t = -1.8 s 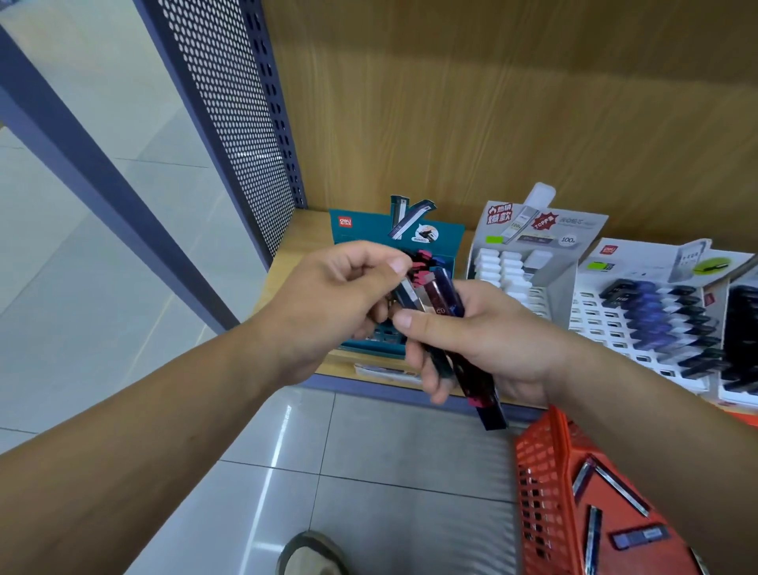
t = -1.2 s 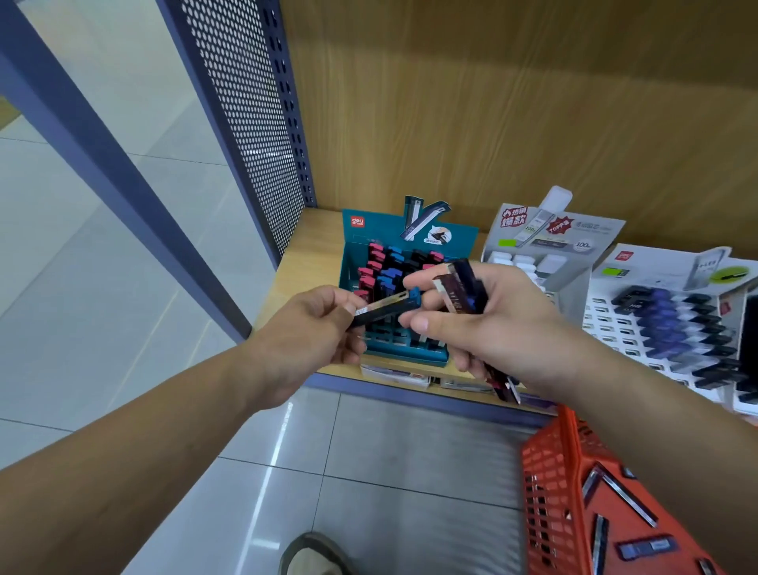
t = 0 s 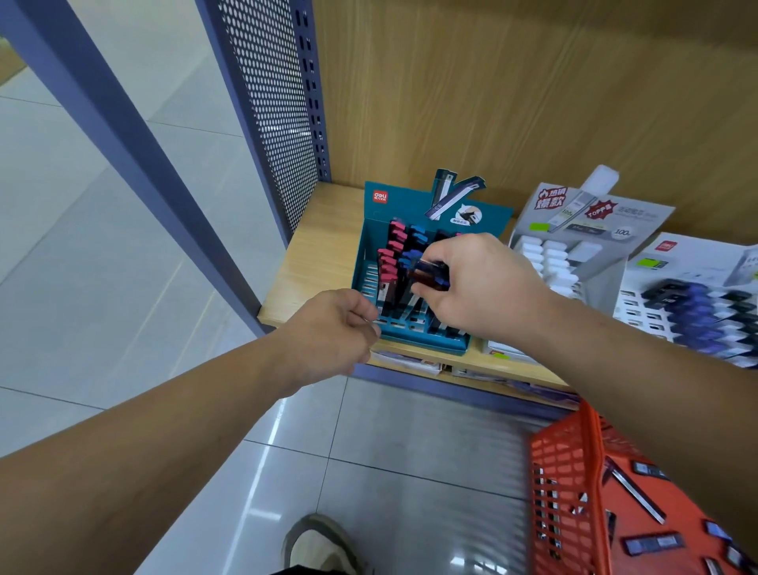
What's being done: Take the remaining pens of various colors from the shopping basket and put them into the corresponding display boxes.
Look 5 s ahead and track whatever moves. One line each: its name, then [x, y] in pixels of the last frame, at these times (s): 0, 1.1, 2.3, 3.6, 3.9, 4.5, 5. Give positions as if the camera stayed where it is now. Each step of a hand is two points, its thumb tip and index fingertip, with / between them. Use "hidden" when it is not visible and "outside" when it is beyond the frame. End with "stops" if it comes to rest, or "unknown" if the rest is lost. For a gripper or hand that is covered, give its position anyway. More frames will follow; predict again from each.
bunch of assorted pencil lead cases: [431, 275] [410, 270] [401, 286] [517, 274] [517, 278] [440, 265] [419, 293]
navy lead case: hidden hidden hidden [428, 279] [428, 285] [418, 303] [402, 311]
left hand: [377, 324]/[381, 317] [380, 285]/[376, 286] [367, 324]/[368, 313] [424, 317]/[417, 316] [427, 325]/[411, 329] [369, 342]/[371, 319] [379, 344]/[377, 312]
right hand: [414, 285]/[428, 287] [401, 281]/[414, 283] [397, 295]/[409, 291] [470, 239]/[468, 262] [466, 259]/[466, 295] [419, 274]/[424, 277] [401, 301]/[405, 300]

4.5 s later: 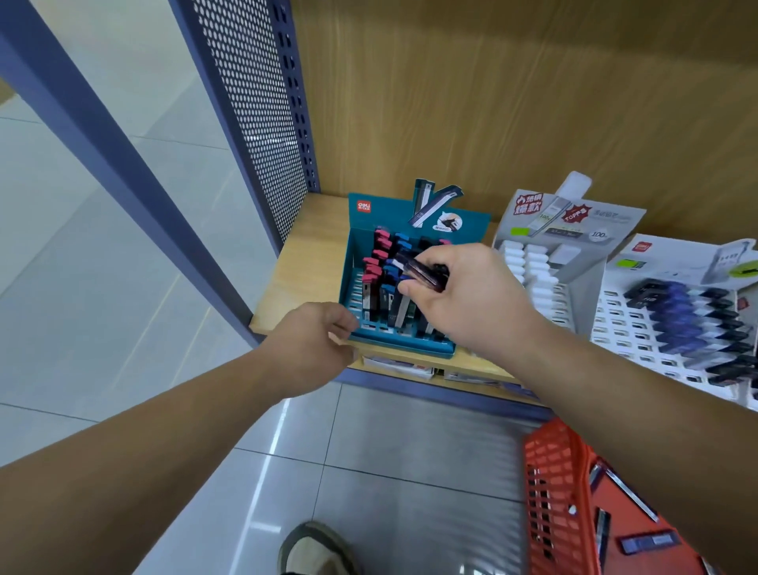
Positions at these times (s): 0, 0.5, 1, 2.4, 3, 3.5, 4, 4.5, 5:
bunch of assorted pencil lead cases: [420, 272] [401, 299] [395, 294] [438, 253] [421, 234] [422, 238] [425, 235] [424, 237] [413, 230]
navy lead case: [403, 308] [387, 317] [382, 320] [381, 311] stops
navy lead case: hidden hidden hidden [320, 247] [350, 243] [352, 253] [357, 243] stops
left hand: [356, 348]/[359, 326] [366, 350]/[365, 318] [368, 346]/[367, 324] [321, 224]/[319, 225] [349, 234]/[359, 235] [349, 247]/[360, 247] [351, 229]/[361, 230] [349, 243]/[359, 245] [348, 230]/[359, 229]
right hand: [401, 280]/[406, 283] [385, 307]/[389, 306] [378, 300]/[394, 307] [413, 244]/[414, 263] [408, 233]/[406, 251] [408, 238]/[408, 255] [413, 235]/[403, 249] [419, 242]/[412, 256] [404, 234]/[406, 258]

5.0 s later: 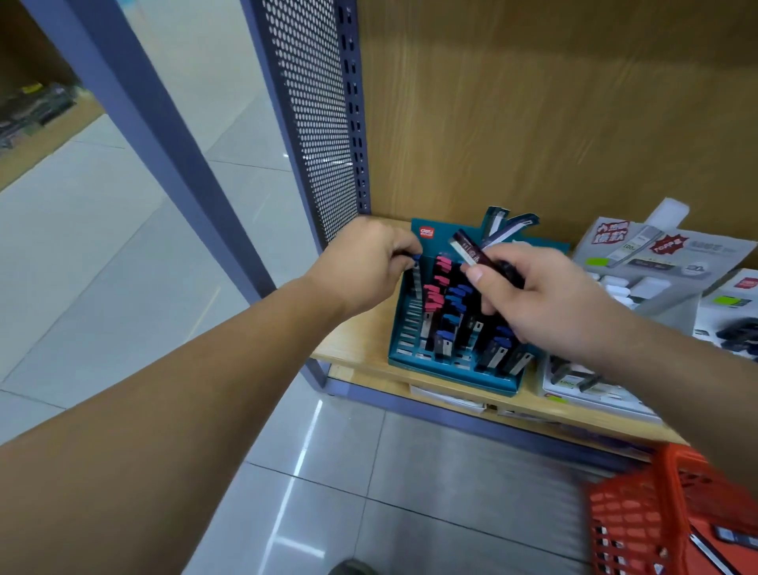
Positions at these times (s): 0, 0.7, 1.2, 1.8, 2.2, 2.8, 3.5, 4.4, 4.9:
maroon lead case with pink cap: hidden hidden hidden hidden [472, 267] [441, 259] [436, 309] [429, 340] [425, 343]
black lead case with teal cap: hidden hidden hidden hidden [538, 310] [576, 314] [514, 264] [445, 322] [450, 311]
left hand: [407, 257]/[417, 255] [413, 265]/[422, 268] [429, 263]/[432, 260] [411, 268]/[413, 263] [446, 253]/[457, 246] [393, 241]/[404, 230] [364, 325]/[383, 312] [393, 331]/[406, 324] [393, 329]/[406, 322]
right hand: [473, 265]/[475, 291] [463, 265]/[461, 285] [464, 263]/[465, 284] [465, 267]/[464, 271] [481, 281]/[471, 282] [506, 317]/[481, 264] [458, 275]/[467, 290] [425, 333]/[446, 344] [409, 307]/[418, 321]

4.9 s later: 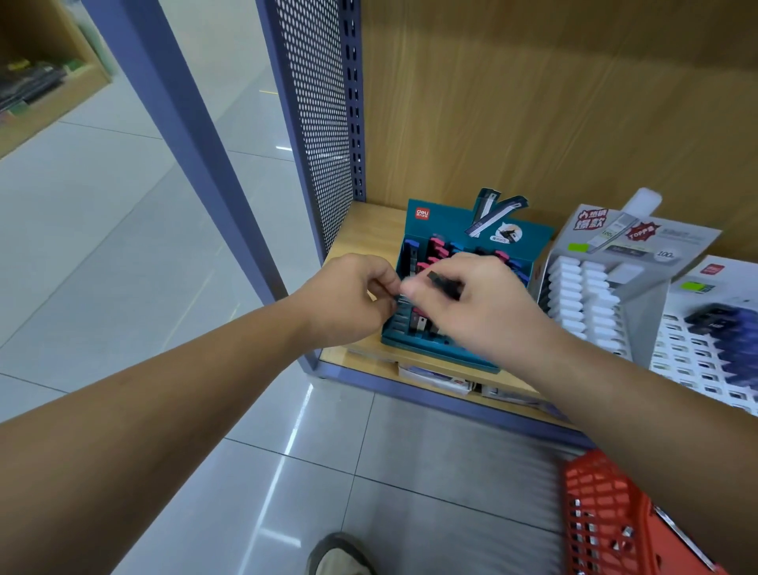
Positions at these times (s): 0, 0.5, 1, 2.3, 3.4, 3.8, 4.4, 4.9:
black lead case with teal cap: [445, 286] [490, 270] [398, 266] [407, 269] hidden hidden hidden hidden
left hand: [390, 305]/[402, 298] [420, 293]/[450, 274] [392, 242]/[393, 223] [405, 255]/[416, 252] outside outside outside [628, 568]/[617, 539]
right hand: [407, 281]/[415, 295] [542, 204]/[487, 242] [445, 286]/[453, 265] [447, 292]/[455, 257] outside outside outside outside

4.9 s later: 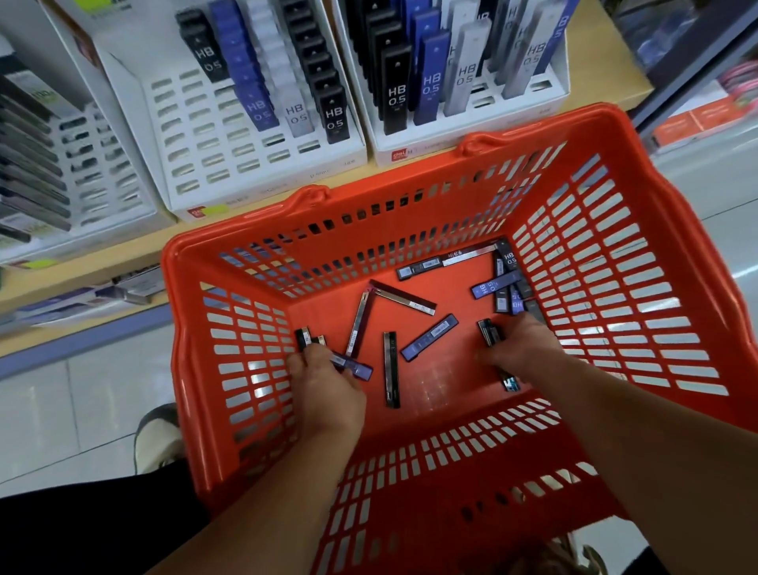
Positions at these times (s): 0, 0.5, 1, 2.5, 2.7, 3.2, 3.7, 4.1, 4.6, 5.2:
bunch of black, blue and maroon lead cases: [317, 350] [350, 344] [356, 339] [358, 309] [364, 314] [376, 315] [409, 301] [395, 327] [217, 205] hidden
bunch of black lead cases: [495, 350] [496, 313] [521, 302] [504, 276] [503, 287] [516, 291] [493, 281] [493, 284] hidden hidden
maroon lead case with pink cap: [403, 298] [403, 298] [403, 298] [403, 298] [403, 298] [403, 298] [424, 310] [405, 329] [258, 253] hidden
dark blue HB lead case: hidden hidden hidden hidden [505, 347] [471, 382] stops
left hand: [347, 367]/[332, 349] [380, 362]/[331, 333] [367, 358]/[341, 344] [387, 312]/[360, 321] [382, 321]/[364, 331] [385, 331]/[373, 335] [405, 309]/[397, 289] [399, 347]/[384, 342] [285, 288]/[279, 271] unknown
right hand: [477, 360]/[494, 330] [480, 323]/[489, 311] [521, 331]/[529, 319] [493, 284]/[514, 283] [481, 297]/[500, 299] [493, 293]/[497, 291] [468, 294]/[487, 286] [472, 299]/[475, 308] [221, 70]/[308, 156] unknown

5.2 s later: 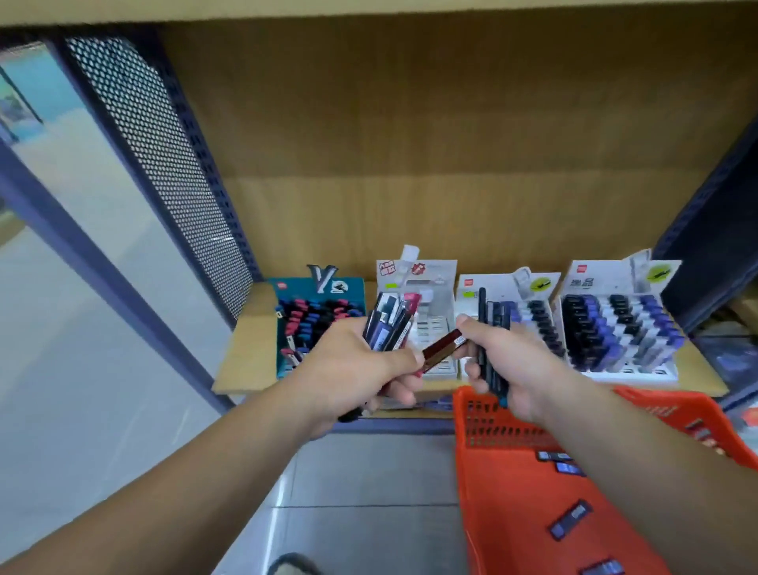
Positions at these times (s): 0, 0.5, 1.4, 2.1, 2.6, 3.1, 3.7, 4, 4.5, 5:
bunch of black, blue and maroon lead cases: [384, 332] [222, 320] [230, 312] [238, 298] [230, 306] [231, 327] stops
bunch of black lead cases: [493, 344] [293, 339] [292, 280] [330, 261] [277, 276] [268, 316] [267, 298] [271, 308] [270, 316] [264, 321]
maroon lead case with pink cap: [441, 350] [367, 336] [259, 315] [269, 297] [260, 318] [267, 347] [268, 328] [273, 339] [272, 346] [271, 350]
left hand: [418, 356]/[410, 357] [258, 339]/[256, 348] [256, 328]/[248, 324] [265, 307]/[259, 306] [255, 318]/[250, 316] [251, 342]/[244, 338] [253, 340]/[246, 336] [254, 342]/[246, 337] [255, 344]/[247, 339] [255, 346]/[247, 343]
right hand: [456, 317]/[460, 334] [281, 360]/[277, 357] [268, 298]/[274, 292] [309, 276]/[314, 279] [268, 296]/[283, 297] [268, 329]/[280, 333] [266, 309]/[279, 311] [271, 320]/[283, 323] [270, 328]/[279, 331] [265, 330]/[271, 333]

